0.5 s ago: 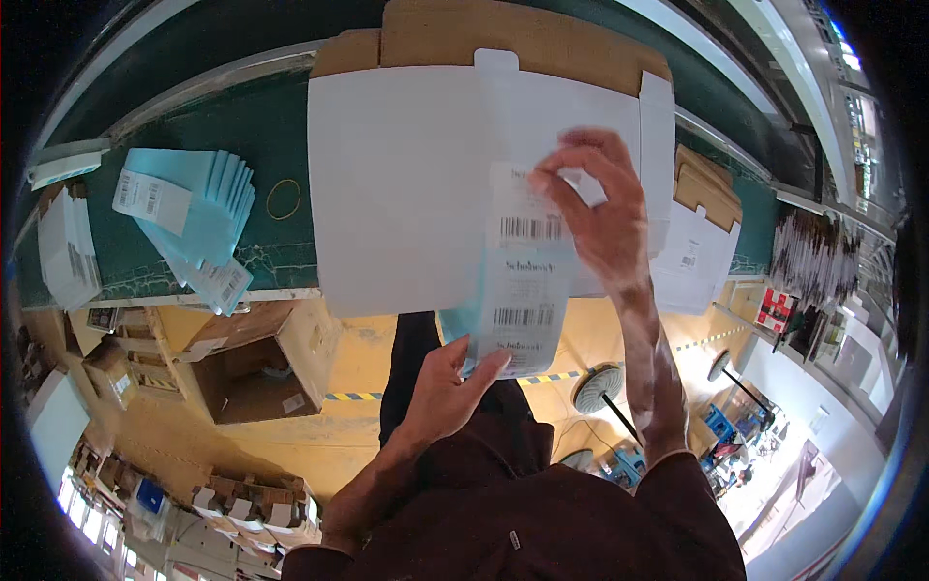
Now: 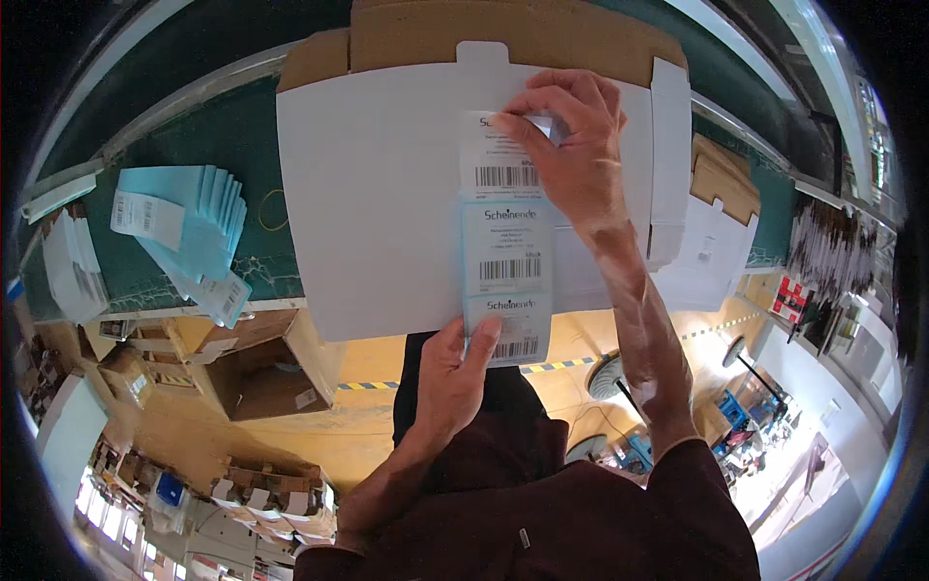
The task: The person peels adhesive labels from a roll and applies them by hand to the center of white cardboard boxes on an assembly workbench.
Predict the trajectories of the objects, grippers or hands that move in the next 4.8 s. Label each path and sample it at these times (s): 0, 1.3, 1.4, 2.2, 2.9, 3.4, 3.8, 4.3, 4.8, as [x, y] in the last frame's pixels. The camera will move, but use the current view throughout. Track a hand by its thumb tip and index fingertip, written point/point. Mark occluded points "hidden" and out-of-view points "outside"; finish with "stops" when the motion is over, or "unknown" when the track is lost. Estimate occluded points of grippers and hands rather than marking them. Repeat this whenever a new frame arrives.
flat white cardboard box with brown flaps: [479, 174] [506, 141] [509, 140] [658, 213] [702, 234] stops
strip of barcode labels on blue backing: [508, 285] [356, 199] [355, 197] [640, 288] [649, 300] [600, 373] [518, 350] [511, 288] [502, 278]
white barcode label: [504, 154] [465, 146] [467, 144] [657, 226] [705, 236] stops
white barcode label: [508, 247] [343, 139] [341, 135] [651, 269] [655, 289] [603, 362] [523, 338] [519, 163] [501, 150]
left hand: [492, 322]/[503, 316] [340, 212]/[287, 168] [338, 212]/[286, 167] [629, 303]/[618, 261] [635, 319]/[633, 293] [566, 374]/[565, 364] [510, 347]/[505, 335] [492, 333]/[493, 320] [493, 320]/[498, 311]
right hand: [500, 129]/[515, 113] [634, 175]/[661, 165] [630, 177]/[661, 166] [716, 251]/[718, 245] [746, 256]/[719, 233] [621, 384]/[628, 359] [546, 332]/[556, 321] [515, 139]/[525, 125] [492, 126]/[509, 107]

